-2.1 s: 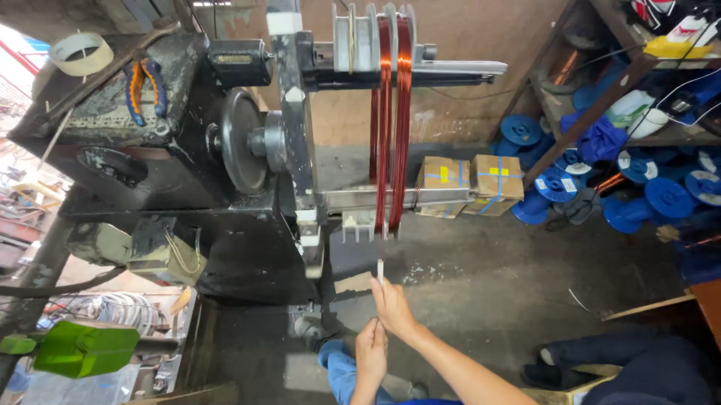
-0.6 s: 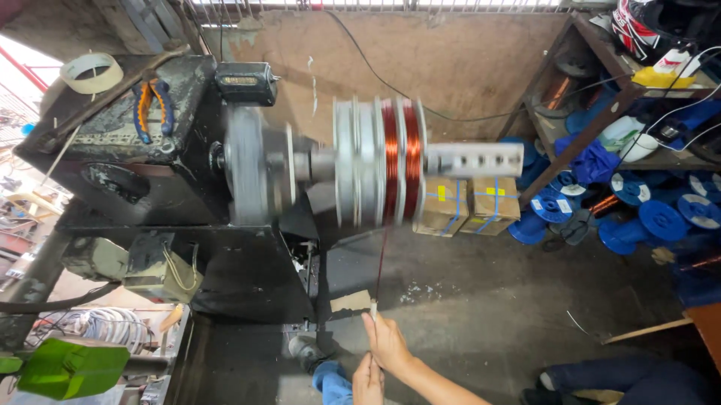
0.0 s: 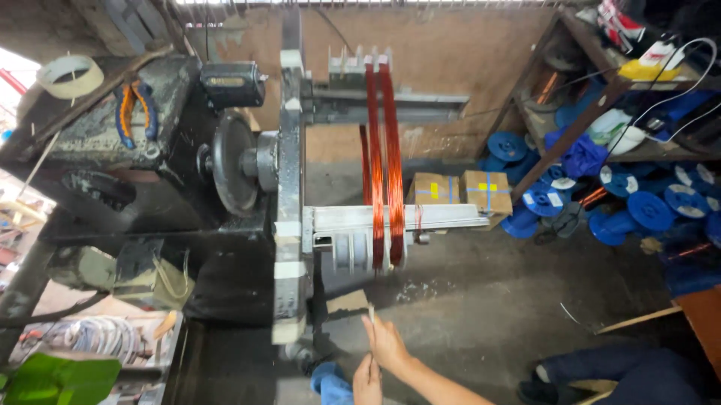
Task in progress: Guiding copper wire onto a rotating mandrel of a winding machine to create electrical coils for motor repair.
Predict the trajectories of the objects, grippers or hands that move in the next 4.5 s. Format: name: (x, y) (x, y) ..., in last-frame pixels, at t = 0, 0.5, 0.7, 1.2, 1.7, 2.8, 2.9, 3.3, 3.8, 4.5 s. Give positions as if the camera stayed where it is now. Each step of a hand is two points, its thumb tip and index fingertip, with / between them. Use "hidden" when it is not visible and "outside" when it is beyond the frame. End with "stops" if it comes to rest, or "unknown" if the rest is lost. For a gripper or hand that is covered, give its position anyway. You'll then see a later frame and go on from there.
white wire guide tube: (372, 315) (368, 294) (369, 290) (368, 290) (370, 292) (370, 279) (370, 283) (375, 308) stops
copper wire strand: (374, 288) (370, 255) (370, 263) (371, 260) (371, 260) (371, 249) (371, 256) (376, 285) (377, 254) (376, 286)
left hand: (375, 356)/(379, 362) (367, 344)/(370, 361) (370, 343)/(373, 359) (365, 342)/(370, 358) (370, 344)/(373, 365) (369, 336)/(374, 353) (371, 339)/(374, 357) (378, 355)/(383, 362) (372, 355)/(379, 354) (374, 359)/(384, 364)
right hand: (368, 325)/(363, 319) (362, 302)/(362, 313) (363, 299)/(363, 307) (360, 301)/(363, 310) (363, 303)/(364, 316) (363, 290)/(369, 305) (363, 294)/(366, 306) (367, 319)/(369, 301) (364, 315)/(369, 326) (364, 320)/(366, 326)

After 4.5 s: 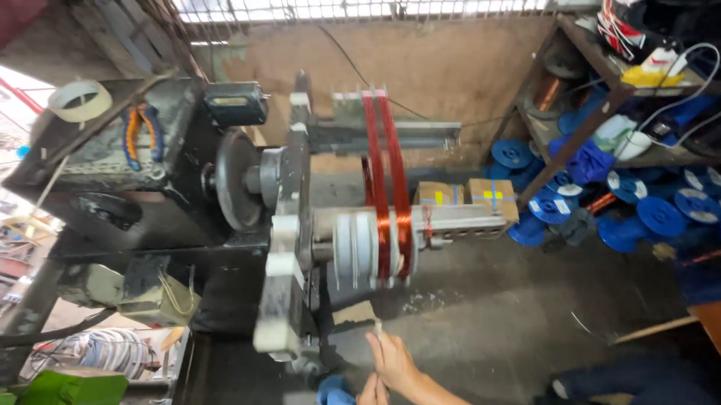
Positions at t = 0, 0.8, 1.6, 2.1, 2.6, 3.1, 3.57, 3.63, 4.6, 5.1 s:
white wire guide tube: (379, 327) (372, 313) (377, 318) (376, 316) (376, 307) (378, 323) (376, 306) (377, 312) (375, 317) (374, 317)
copper wire strand: (381, 301) (372, 290) (378, 277) (380, 295) (378, 272) (383, 290) (376, 282) (378, 290) (378, 280) (377, 295)
right hand: (369, 337)/(372, 343) (364, 325)/(369, 334) (368, 330)/(371, 339) (367, 324)/(368, 329) (368, 318)/(366, 323) (369, 332)/(370, 331) (368, 317)/(373, 333) (368, 321)/(371, 334) (366, 325)/(368, 329) (367, 328)/(367, 317)

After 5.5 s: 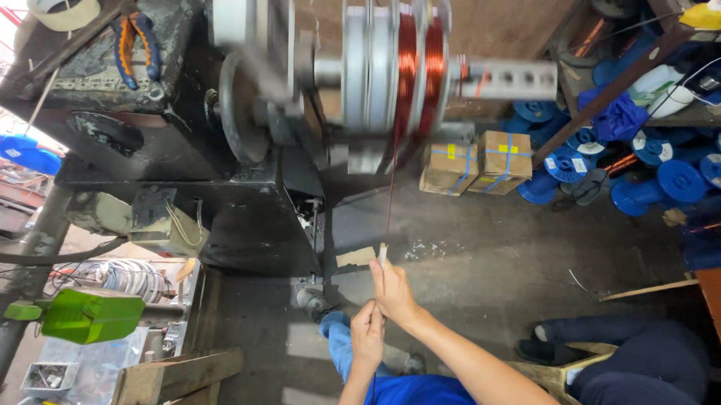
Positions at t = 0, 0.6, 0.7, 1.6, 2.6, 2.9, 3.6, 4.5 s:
white wire guide tube: (383, 254) (384, 251) (386, 248) (389, 247) (386, 246) (385, 247) (386, 258) (395, 237)
copper wire strand: (390, 208) (391, 214) (393, 199) (394, 201) (392, 197) (389, 211) (389, 237) (399, 197)
left hand: (379, 306)/(379, 325) (380, 303)/(379, 322) (381, 304)/(382, 323) (386, 302)/(383, 323) (383, 302)/(385, 321) (382, 302)/(384, 320) (381, 307)/(384, 324) (387, 298)/(391, 316)
right hand: (374, 265)/(375, 273) (375, 260)/(378, 272) (376, 258)/(379, 271) (380, 258)/(384, 273) (377, 258)/(383, 273) (377, 258)/(379, 271) (378, 267)/(379, 276) (383, 249)/(389, 267)

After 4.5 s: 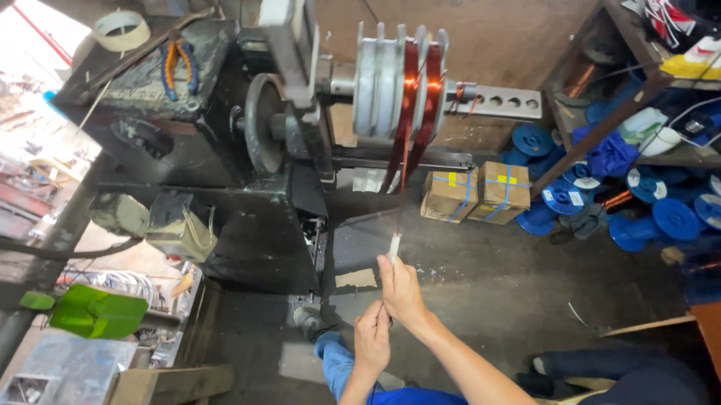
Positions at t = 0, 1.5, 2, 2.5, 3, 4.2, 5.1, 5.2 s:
white wire guide tube: (394, 249) (294, 177) (365, 268) (348, 285) (343, 265) (377, 275) (366, 266) (367, 268)
copper wire strand: (400, 211) (288, 266) (366, 207) (349, 209) (338, 193) (384, 217) (372, 231) (373, 234)
left hand: (385, 307)/(388, 325) (291, 298)/(308, 283) (370, 310)/(376, 310) (352, 321)/(363, 331) (345, 303)/(348, 294) (376, 315)/(387, 313) (363, 304)/(374, 309) (365, 309)/(374, 315)
right hand: (383, 259)/(388, 278) (276, 132)/(295, 180) (355, 265)/(367, 285) unknown

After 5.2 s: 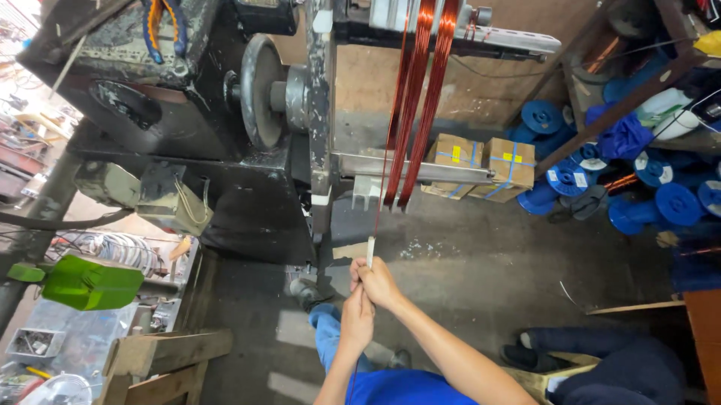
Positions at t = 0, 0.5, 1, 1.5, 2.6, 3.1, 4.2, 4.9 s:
copper wire strand: (377, 217) (381, 232) (379, 234) (376, 212) (380, 215) (378, 209) (381, 210) (379, 235)

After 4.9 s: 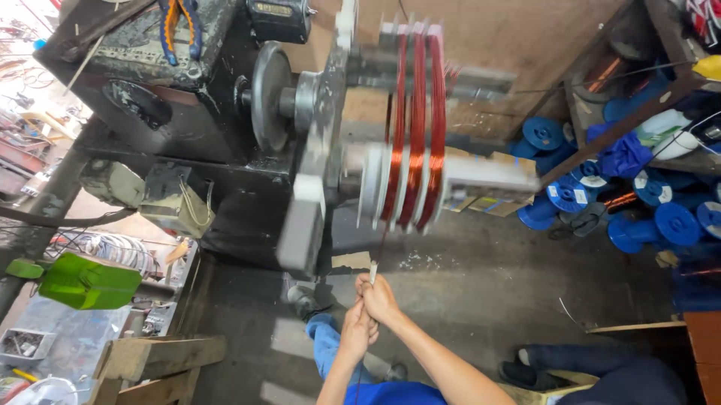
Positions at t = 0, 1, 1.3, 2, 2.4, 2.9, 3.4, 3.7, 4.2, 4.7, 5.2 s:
white wire guide tube: (373, 273) (374, 263) (369, 269) (372, 271) (368, 273) (369, 281) (373, 256) (370, 272) (370, 254) (374, 258) (373, 259)
copper wire strand: (381, 243) (388, 213) (378, 229) (383, 229) (376, 227) (376, 245) (379, 221) (375, 241) (375, 226) (380, 222) (381, 210)
left hand: (370, 300)/(372, 309) (370, 295)/(376, 303) (367, 298)/(373, 306) (369, 300)/(374, 310) (366, 302)/(372, 309) (368, 309)/(376, 306) (370, 291)/(376, 296) (368, 296)/(375, 301) (368, 287)/(376, 289) (371, 291)/(379, 295) (369, 293)/(376, 299)

